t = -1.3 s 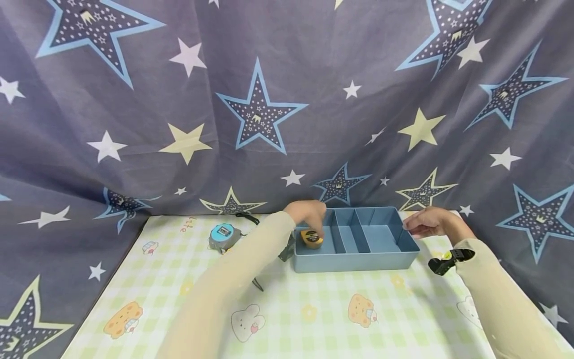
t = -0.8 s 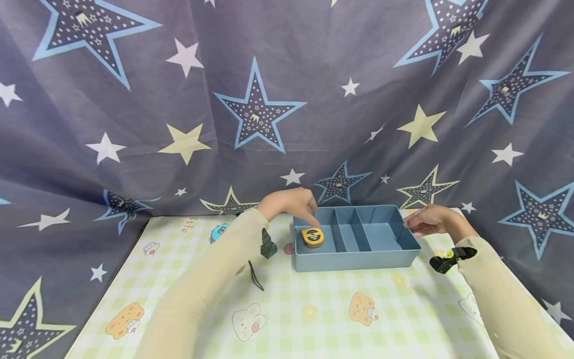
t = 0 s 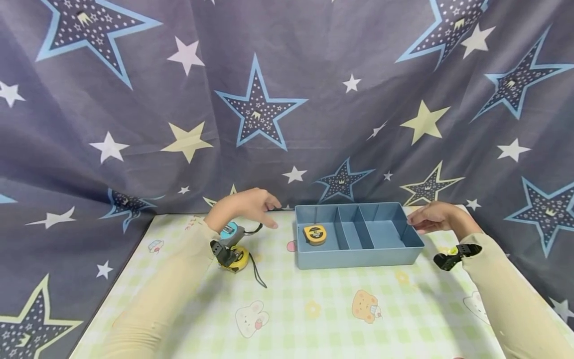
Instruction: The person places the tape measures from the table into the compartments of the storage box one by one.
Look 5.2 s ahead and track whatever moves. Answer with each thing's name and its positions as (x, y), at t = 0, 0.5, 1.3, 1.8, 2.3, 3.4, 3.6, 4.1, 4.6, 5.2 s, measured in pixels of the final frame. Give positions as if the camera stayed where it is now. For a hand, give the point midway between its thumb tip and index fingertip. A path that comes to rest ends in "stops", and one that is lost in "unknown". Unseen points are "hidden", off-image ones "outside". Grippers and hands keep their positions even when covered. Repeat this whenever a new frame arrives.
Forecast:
yellow tape measure with black strap: (236, 258) (236, 258) (234, 257) (235, 257) (243, 254) (246, 252) (246, 251) (245, 251) (244, 249) (247, 242)
left hand: (272, 217) (252, 243) (237, 258) (235, 260) (245, 254) (244, 253) (245, 252) (244, 252) (242, 251) (243, 244)

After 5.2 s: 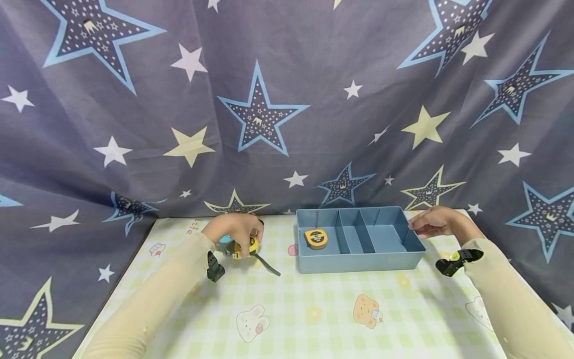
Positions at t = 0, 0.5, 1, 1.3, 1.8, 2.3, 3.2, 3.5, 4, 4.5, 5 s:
yellow tape measure with black strap: (248, 246) (253, 239) (259, 235) (263, 230) (269, 226) (277, 221) (288, 209) (295, 206) (308, 201) (323, 195) (339, 185)
left hand: (245, 248) (249, 241) (254, 236) (258, 235) (265, 229) (271, 226) (281, 215) (288, 211) (302, 207) (316, 202) (334, 192)

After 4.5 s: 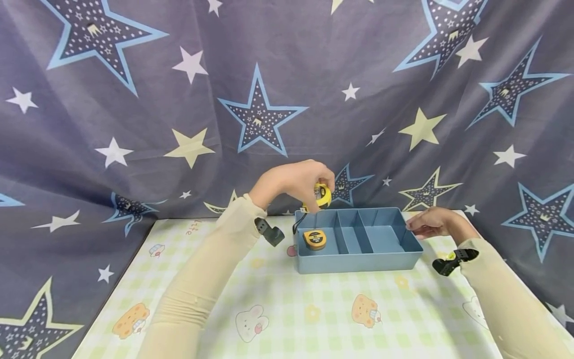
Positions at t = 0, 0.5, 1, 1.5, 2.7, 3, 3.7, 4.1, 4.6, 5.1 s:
yellow tape measure with black strap: (321, 195) (337, 185) (351, 182) (371, 187) (367, 209) (364, 211) (357, 218) (355, 220) stops
left hand: (315, 202) (333, 192) (348, 189) (367, 194) (364, 213) (361, 214) (354, 220) (351, 224) stops

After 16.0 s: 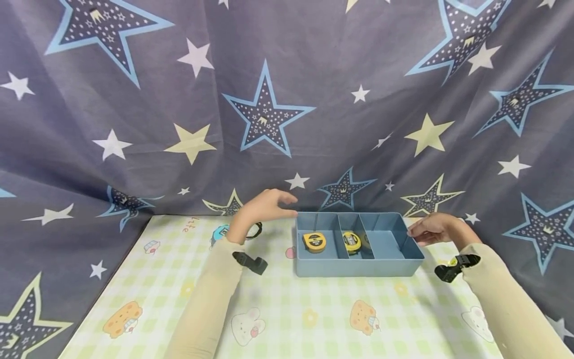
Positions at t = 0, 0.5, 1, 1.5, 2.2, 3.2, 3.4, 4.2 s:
left hand: (290, 207) (256, 210) (241, 216) (233, 228) (227, 232) stops

